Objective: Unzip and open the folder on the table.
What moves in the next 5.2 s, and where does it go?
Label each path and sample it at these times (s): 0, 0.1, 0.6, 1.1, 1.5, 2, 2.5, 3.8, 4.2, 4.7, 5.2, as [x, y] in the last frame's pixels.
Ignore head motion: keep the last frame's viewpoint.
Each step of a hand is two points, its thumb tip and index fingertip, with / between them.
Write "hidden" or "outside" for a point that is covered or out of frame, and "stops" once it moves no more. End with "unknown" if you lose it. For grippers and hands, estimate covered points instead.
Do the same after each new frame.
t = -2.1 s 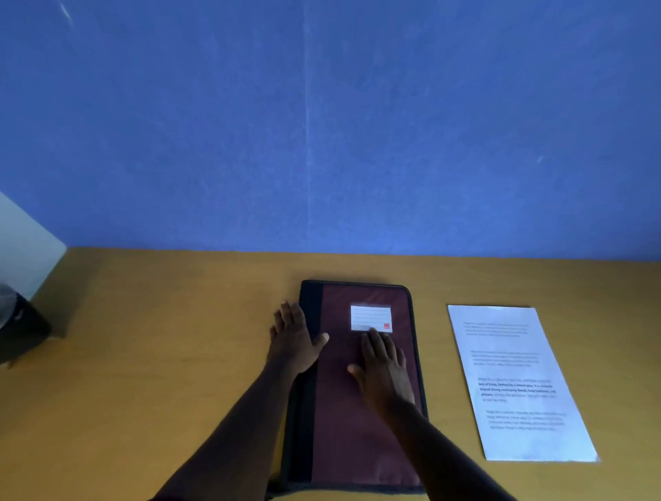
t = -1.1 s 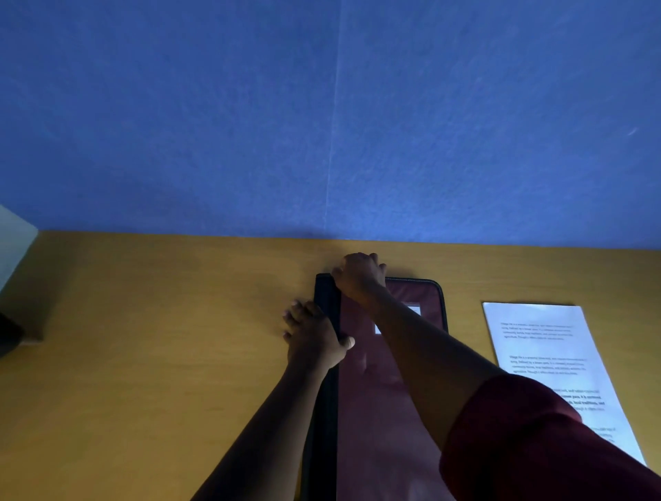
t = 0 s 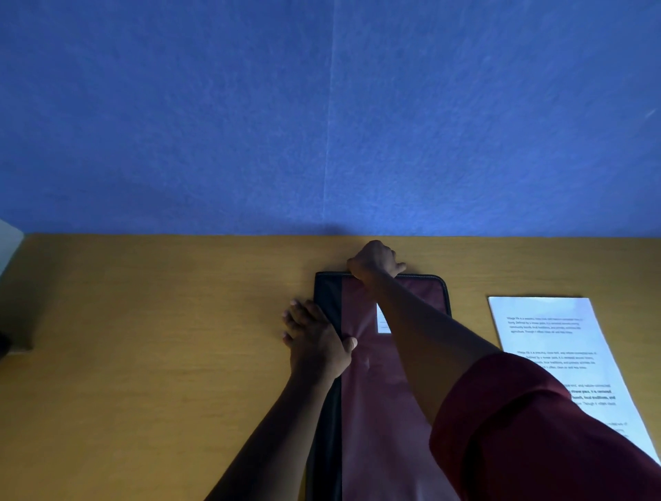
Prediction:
maroon zippered folder: [380, 390] [381, 391] [386, 389] [383, 387] [382, 387] [383, 389] [385, 389] [387, 389] [389, 389] [388, 391] [391, 400]
left hand: [353, 337]/[301, 299] [353, 337]/[301, 300] [354, 339]/[302, 300] [354, 338]/[303, 299] [352, 339]/[302, 299] [353, 338]/[302, 298] [354, 339]/[302, 298] [340, 440]/[301, 379] [333, 489]/[305, 417] outside/[304, 457] outside
right hand: [361, 263]/[364, 258] [373, 263]/[377, 259] [419, 267]/[428, 262] [453, 286]/[458, 292] [456, 292]/[453, 286] [462, 301]/[454, 300] [468, 339]/[464, 340] [487, 443]/[482, 450] outside outside outside

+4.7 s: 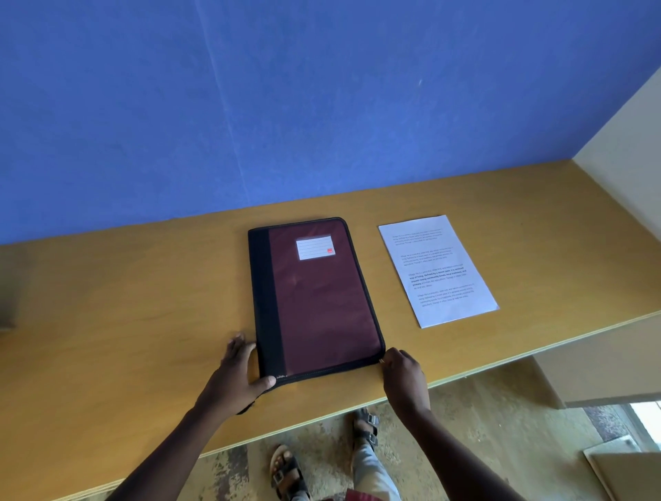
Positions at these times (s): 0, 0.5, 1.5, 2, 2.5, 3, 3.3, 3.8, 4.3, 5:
maroon zippered folder: [312, 296] [313, 297] [315, 295] [315, 295] [314, 295] [312, 298] [313, 297] [310, 292] [300, 305] [249, 311]
left hand: [273, 378]/[256, 349] [253, 395]/[246, 392] [249, 395]/[243, 395] [243, 393]/[245, 391] [261, 348]/[259, 321] [284, 325]/[269, 285] [295, 315]/[279, 273] [325, 245]/[313, 204] [269, 238]/[266, 238] [186, 286]/[135, 252]
right hand: [394, 369]/[389, 373] [364, 380]/[361, 386] [290, 389]/[285, 402] [256, 401]/[256, 410] [315, 341]/[314, 346] [358, 313]/[366, 299] [362, 300]/[369, 287] [340, 249]/[345, 266] [287, 250]/[282, 259] [325, 321]/[335, 289]

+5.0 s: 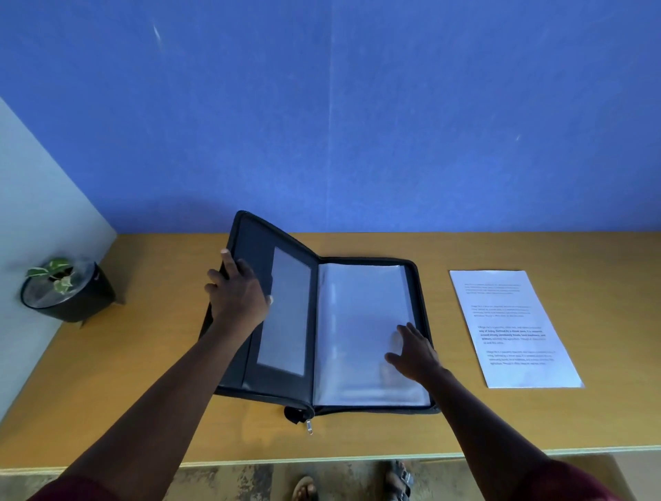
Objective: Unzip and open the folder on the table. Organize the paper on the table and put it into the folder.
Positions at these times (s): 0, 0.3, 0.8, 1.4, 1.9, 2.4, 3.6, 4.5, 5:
left hand: [270, 296]/[236, 259] [251, 317]/[221, 281] [249, 346]/[220, 315] [355, 311]/[334, 286] [473, 322]/[451, 295] [499, 320]/[482, 312] [485, 308]/[476, 301] [482, 302]/[485, 297] [482, 313]/[479, 317]
right hand: [386, 357]/[399, 326] [385, 368]/[395, 335] [384, 367]/[394, 333] [429, 336]/[437, 313] [507, 330]/[527, 312] [536, 347]/[560, 333] [549, 331]/[553, 324] [549, 336]/[549, 331] [551, 345]/[547, 335]

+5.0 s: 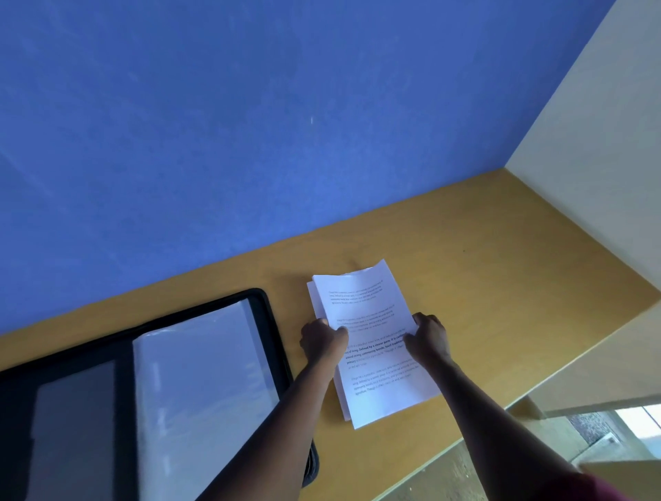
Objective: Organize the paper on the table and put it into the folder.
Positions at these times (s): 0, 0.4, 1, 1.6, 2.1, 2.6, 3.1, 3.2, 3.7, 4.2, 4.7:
stack of printed white papers: [372, 342] [370, 343] [361, 360] [364, 300] [362, 305] [369, 298] [369, 291] [368, 290] [364, 295] [360, 294] [350, 296]
left hand: [338, 332]/[337, 335] [339, 330]/[338, 327] [334, 338]/[331, 331] [330, 298]/[335, 284] [332, 319]/[333, 310] [325, 319]/[327, 308] [325, 314]/[324, 310] [324, 313]/[324, 309] [322, 320]/[323, 313] [320, 322]/[318, 315] [314, 323]/[317, 316]
right hand: [414, 336]/[410, 323] [407, 339]/[407, 325] [391, 351]/[399, 348] [394, 313]/[394, 296] [394, 323]/[396, 306] [389, 312]/[389, 300] [386, 310]/[386, 300] [387, 310]/[386, 299] [382, 320]/[382, 309] [379, 322]/[378, 312] [372, 318]/[371, 312]

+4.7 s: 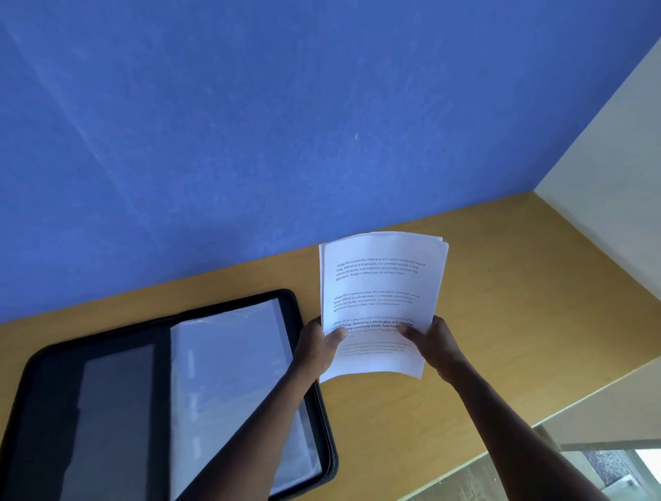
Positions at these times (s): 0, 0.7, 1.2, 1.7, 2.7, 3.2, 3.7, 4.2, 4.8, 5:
stack of printed white papers: [379, 305] [281, 292] [241, 236] [215, 226] [192, 241] [219, 253] [221, 251] [216, 277] [220, 299] [225, 307]
left hand: [344, 327]/[345, 321] [250, 317]/[252, 300] [175, 326]/[179, 314] [190, 334]/[193, 318] [197, 325]/[204, 325] [190, 332]/[193, 334] [166, 327]/[165, 328] [174, 329]/[175, 320] [229, 369]/[211, 330] [231, 368]/[212, 332]
right hand: [399, 328]/[398, 322] [311, 305]/[307, 295] [267, 263]/[265, 249] [238, 251]/[238, 240] [216, 266]/[220, 259] [241, 266]/[243, 258] [243, 266]/[241, 257] [242, 282]/[241, 271] [247, 272]/[246, 266] [252, 283]/[250, 278]

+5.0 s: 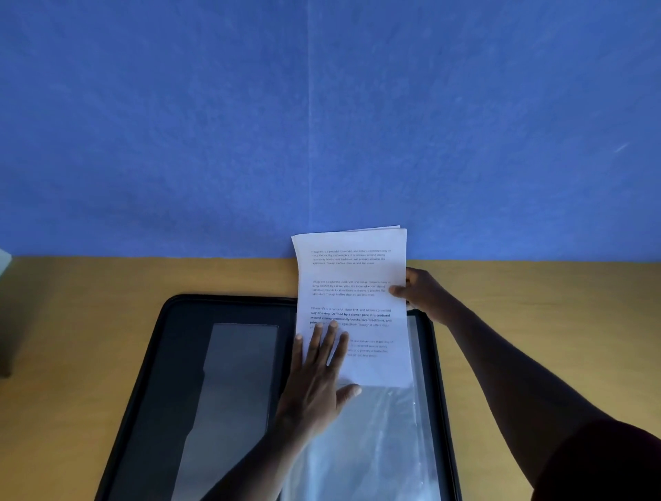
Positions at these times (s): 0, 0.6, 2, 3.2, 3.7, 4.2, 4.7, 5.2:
stack of printed white papers: [352, 306] [354, 332] [355, 369] [356, 415] [355, 428] [353, 428] [356, 431] [356, 434]
right hand: [390, 290]/[386, 281] [393, 289]/[390, 280] [354, 287]/[347, 276] [345, 302]/[342, 303] [346, 310]/[346, 312] [357, 326]/[355, 319] [357, 324]/[352, 328] [362, 320]/[352, 322]

